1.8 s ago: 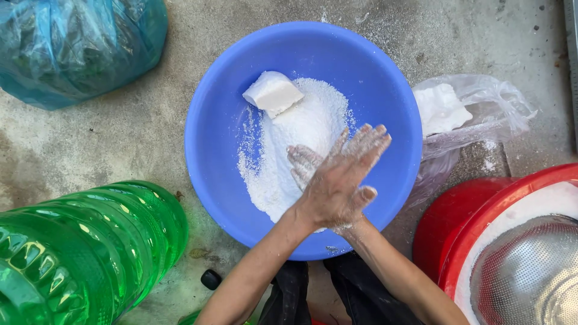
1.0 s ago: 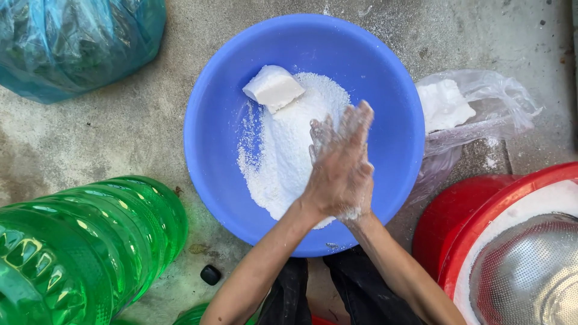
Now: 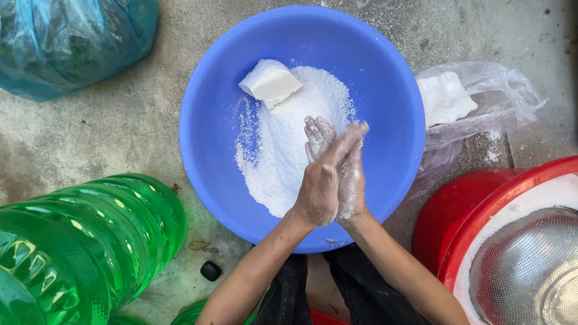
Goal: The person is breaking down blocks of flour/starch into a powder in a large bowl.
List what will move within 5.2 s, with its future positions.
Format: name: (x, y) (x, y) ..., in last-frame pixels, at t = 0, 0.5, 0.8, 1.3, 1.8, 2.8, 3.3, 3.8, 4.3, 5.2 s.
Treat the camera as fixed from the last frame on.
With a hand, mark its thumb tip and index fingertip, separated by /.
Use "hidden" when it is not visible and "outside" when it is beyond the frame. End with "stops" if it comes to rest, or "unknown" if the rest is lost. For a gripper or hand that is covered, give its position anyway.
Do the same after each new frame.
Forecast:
left hand: (327, 173)/(363, 134) (370, 186)/(374, 124) (354, 177)/(354, 115) (286, 133)/(290, 98) (284, 147)/(281, 99) (252, 103)/(267, 105) (268, 142)/(267, 122) (266, 173)/(259, 171) (284, 131)/(306, 122) (340, 147)/(336, 102)
right hand: (362, 143)/(320, 128) (370, 154)/(345, 131) (350, 148)/(332, 124) (304, 174)/(309, 134) (311, 163)/(299, 129) (332, 137)/(323, 147) (341, 159)/(345, 132) (348, 166)/(355, 165) (352, 147)/(336, 131) (373, 140)/(333, 125)

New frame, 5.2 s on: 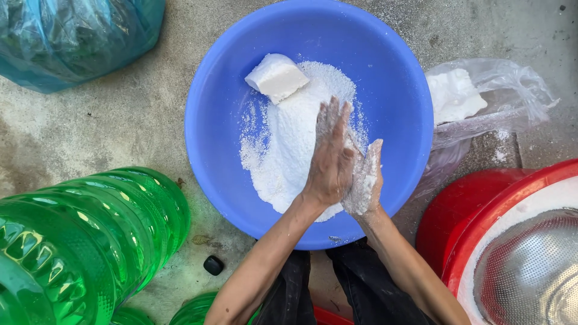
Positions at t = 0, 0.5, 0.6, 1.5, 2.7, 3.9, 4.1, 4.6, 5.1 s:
left hand: (348, 151)/(345, 106) (365, 182)/(378, 131) (358, 174)/(365, 117) (359, 142)/(354, 85) (333, 149)/(334, 103) (322, 154)/(309, 105) (301, 131)/(288, 95) (254, 107)/(253, 100) (271, 180)/(270, 156)
right hand: (381, 144)/(340, 127) (364, 134)/(334, 113) (354, 145)/(338, 116) (374, 133)/(338, 119) (372, 137)/(338, 111) (345, 151)/(319, 134) (340, 154)/(315, 132) (357, 114)/(362, 96) (351, 194)/(351, 164)

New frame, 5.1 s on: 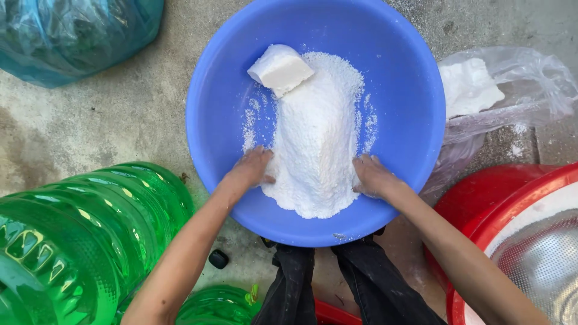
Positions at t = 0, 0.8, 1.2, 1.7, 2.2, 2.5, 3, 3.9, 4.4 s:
white flour powder: (314, 137) (314, 147) (321, 142) (309, 140) (305, 142) (302, 137) (303, 142) (307, 143) (309, 133)
left hand: (272, 177)/(271, 152) (288, 133)/(303, 132) (320, 155)/(331, 129) (335, 160)/(337, 118) (354, 167)/(358, 119) (357, 176)/(361, 122) (365, 179)/(368, 117) (379, 188)/(392, 129) (378, 189)/(380, 128)
right hand: (355, 191)/(355, 160) (352, 145)/(340, 150) (344, 142)/(329, 132) (355, 148)/(330, 131) (362, 142)/(338, 125) (343, 161)/(331, 153) (350, 157)/(338, 135) (390, 138)/(347, 110) (371, 174)/(380, 127)

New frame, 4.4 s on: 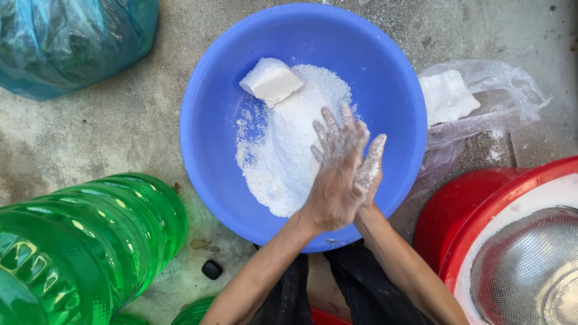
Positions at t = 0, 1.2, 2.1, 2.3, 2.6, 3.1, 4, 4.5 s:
left hand: (364, 192)/(363, 135) (366, 218)/(373, 154) (314, 179)/(331, 126) (329, 163)/(329, 107) (349, 177)/(346, 124) (329, 177)/(319, 126) (240, 110)/(236, 103) (247, 125)/(254, 110)
right hand: (359, 180)/(366, 136) (362, 171)/(338, 140) (380, 130)/(336, 100) (358, 150)/(322, 128) (351, 157)/(312, 142) (349, 147)/(317, 125) (333, 116)/(330, 97) (290, 88)/(280, 73)

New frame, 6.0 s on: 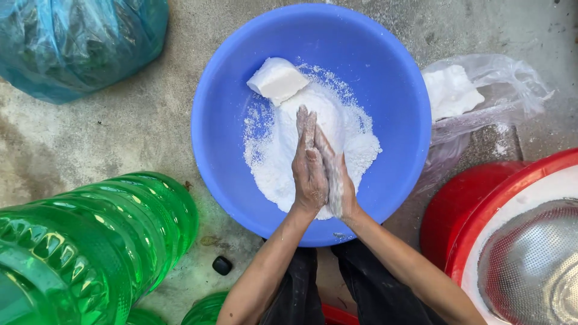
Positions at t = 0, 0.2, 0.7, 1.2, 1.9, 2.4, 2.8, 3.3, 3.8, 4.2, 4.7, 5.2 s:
white flour powder: (314, 144) (308, 141) (307, 137) (301, 137) (302, 133) (305, 138) (301, 141) (300, 138) (304, 149) (311, 146) (318, 144) (308, 142)
left hand: (310, 150)/(313, 116) (339, 174)/(346, 136) (366, 178)/(367, 131) (366, 163)/(370, 118) (368, 185)/(375, 135) (370, 191)/(364, 136) (368, 192)/(374, 143) (357, 171)/(348, 113) (328, 136)/(320, 93) (315, 125)/(303, 83) (330, 88)/(319, 58) (375, 158)/(378, 136)
right hand: (340, 153)/(322, 137) (359, 149)/(330, 135) (363, 144)/(343, 129) (359, 144)/(358, 117) (371, 142)/(340, 129) (365, 144)/(348, 131) (376, 145)/(343, 126) (350, 150)/(341, 119) (361, 137)/(327, 119) (348, 141)/(312, 133) (366, 142)/(332, 133) (413, 167)/(397, 156)

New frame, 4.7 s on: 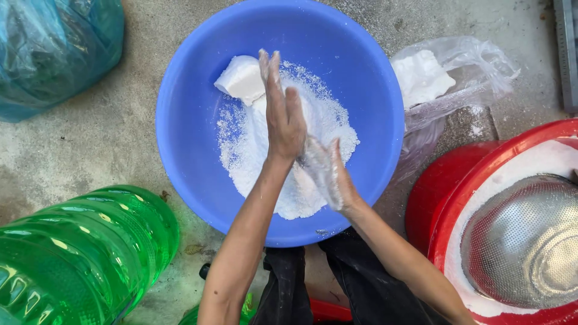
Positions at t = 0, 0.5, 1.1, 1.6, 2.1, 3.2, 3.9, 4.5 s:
white flour powder: (287, 144) (286, 140) (288, 144) (281, 146) (268, 146) (262, 138) (263, 147) (260, 140)
left hand: (290, 87)/(278, 55) (354, 150)/(356, 127) (359, 158)/(359, 161) (274, 142)/(282, 112) (287, 145)/(281, 100) (325, 185)/(323, 128) (299, 152)/(292, 99) (320, 182)/(318, 121)
right hand: (337, 138)/(305, 130) (389, 158)/(374, 147) (382, 136)/(372, 126) (312, 144)/(292, 132) (330, 144)/(297, 138) (325, 137)/(320, 119) (322, 130)/(284, 128) (319, 140)/(299, 115)

